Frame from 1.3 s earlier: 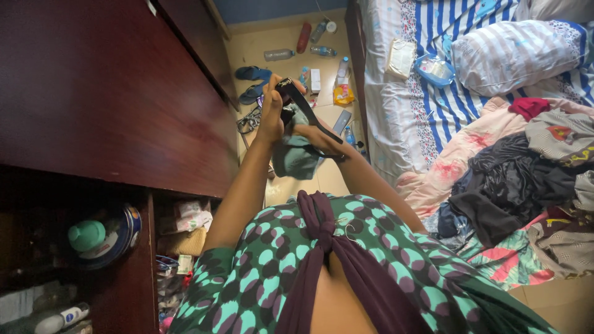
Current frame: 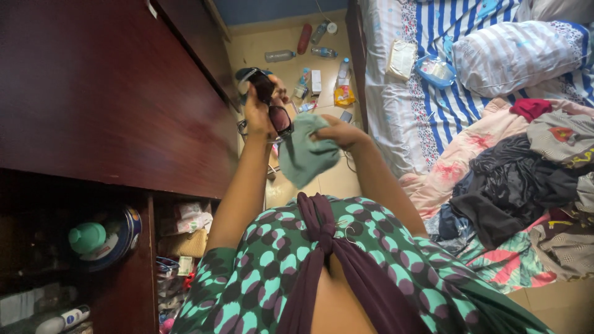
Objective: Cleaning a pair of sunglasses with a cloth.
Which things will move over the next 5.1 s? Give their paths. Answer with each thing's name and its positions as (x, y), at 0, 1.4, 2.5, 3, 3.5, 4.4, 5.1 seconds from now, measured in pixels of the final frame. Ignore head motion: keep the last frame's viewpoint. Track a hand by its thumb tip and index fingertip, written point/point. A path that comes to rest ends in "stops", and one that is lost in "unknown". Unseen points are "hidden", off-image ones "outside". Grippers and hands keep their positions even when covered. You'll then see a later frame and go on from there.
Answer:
black sunglasses: (271, 102) (295, 128) (297, 123) (292, 138) (283, 112) (266, 110) (273, 111)
green cleaning cloth: (306, 150) (315, 99) (355, 88) (357, 85) (306, 120) (292, 120) (306, 139)
left hand: (248, 83)/(274, 81) (286, 96)/(301, 111) (291, 107)/(307, 120) (284, 117)/(295, 126) (265, 97)/(286, 95) (250, 96)/(273, 96) (260, 89)/(270, 98)
right hand: (314, 137)/(306, 125) (314, 104)/(316, 91) (346, 95)/(361, 84) (361, 81)/(372, 71) (299, 119)/(304, 109) (297, 136)/(286, 120) (301, 134)/(295, 124)

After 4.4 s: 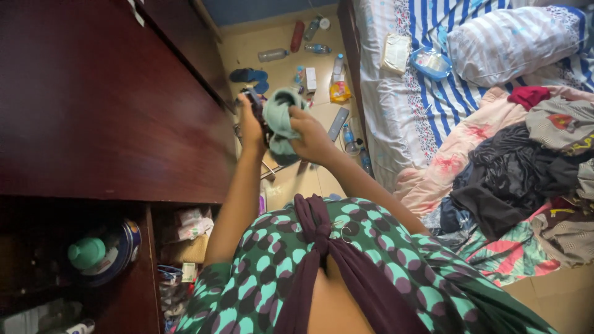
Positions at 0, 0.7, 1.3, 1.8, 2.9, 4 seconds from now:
black sunglasses: (257, 111) (265, 112) (265, 115) (274, 128) (257, 112) (258, 106)
green cleaning cloth: (283, 121) (298, 138) (289, 158) (285, 118) (277, 128) (282, 140)
left hand: (241, 98)/(263, 97) (250, 91)/(261, 99) (236, 97)/(261, 92) (258, 103)/(276, 109) (241, 96)/(262, 94) (240, 92)/(262, 90)
right hand: (289, 136)/(277, 120) (293, 134)/(287, 124) (293, 123)/(279, 129) (286, 129)/(286, 117) (286, 144)/(280, 134) (284, 142)/(277, 122)

